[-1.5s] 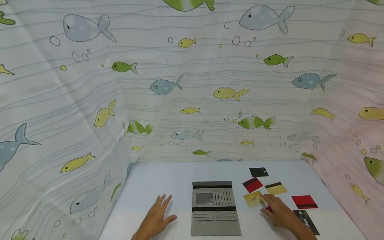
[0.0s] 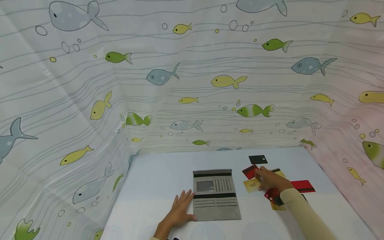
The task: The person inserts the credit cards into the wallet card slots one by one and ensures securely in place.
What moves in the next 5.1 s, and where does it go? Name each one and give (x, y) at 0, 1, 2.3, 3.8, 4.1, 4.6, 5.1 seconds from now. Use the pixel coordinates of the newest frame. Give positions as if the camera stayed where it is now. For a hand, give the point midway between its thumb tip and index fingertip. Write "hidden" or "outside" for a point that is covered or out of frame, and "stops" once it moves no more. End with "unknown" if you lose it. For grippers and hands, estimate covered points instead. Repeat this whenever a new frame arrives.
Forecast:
gold credit card: (253, 185) (252, 181) (217, 182) (203, 192) stops
right hand: (254, 185) (255, 179) (220, 181) (205, 190) stops

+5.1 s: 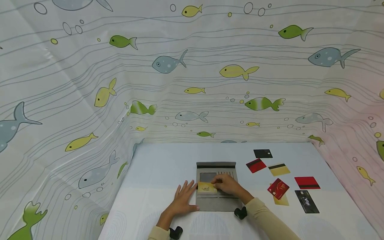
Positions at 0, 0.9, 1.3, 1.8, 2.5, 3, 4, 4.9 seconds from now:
right hand: (209, 186) (209, 191) (209, 192) (209, 193) (209, 193) (209, 193) (220, 184) (271, 179)

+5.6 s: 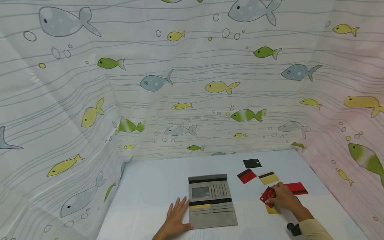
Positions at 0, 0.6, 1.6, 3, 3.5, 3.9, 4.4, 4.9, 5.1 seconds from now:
red VIP card: (269, 196) (269, 195) (268, 193) (227, 188) (216, 192) (205, 195) (200, 199) stops
right hand: (267, 196) (271, 191) (271, 187) (232, 185) (218, 189) (209, 192) (203, 196) stops

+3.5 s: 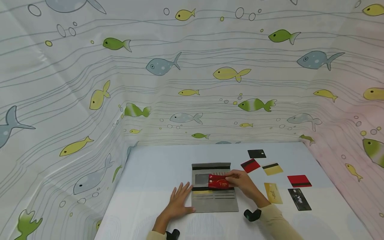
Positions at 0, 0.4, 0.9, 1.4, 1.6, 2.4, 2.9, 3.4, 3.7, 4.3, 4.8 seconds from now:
red VIP card: (219, 181) (209, 184) (203, 187) (204, 189) (204, 190) (204, 190) (203, 191) (202, 193) stops
right hand: (222, 178) (212, 181) (206, 184) (206, 187) (206, 187) (206, 189) (205, 190) (205, 193) stops

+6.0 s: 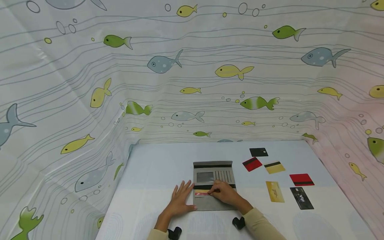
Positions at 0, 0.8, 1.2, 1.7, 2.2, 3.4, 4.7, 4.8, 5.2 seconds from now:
red card with black stripe: (252, 164) (252, 164) (252, 164) (252, 165) (252, 165) (250, 164) (235, 171) (232, 173) (224, 178)
right hand: (206, 195) (217, 184) (235, 176) (251, 162) (252, 164) (252, 158) (240, 168) (236, 170) (227, 174)

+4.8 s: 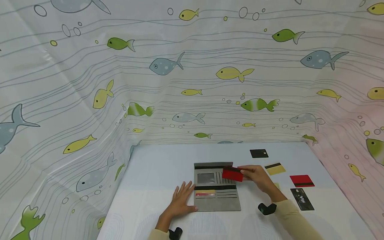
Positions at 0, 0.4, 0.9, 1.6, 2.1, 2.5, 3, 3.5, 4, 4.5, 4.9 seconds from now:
red card with black stripe: (233, 174) (225, 178) (212, 183) (205, 192) (205, 192) (205, 192) (205, 192) (205, 193) stops
right hand: (237, 171) (228, 175) (216, 181) (207, 189) (208, 190) (208, 190) (207, 191) (207, 192) (207, 193) stops

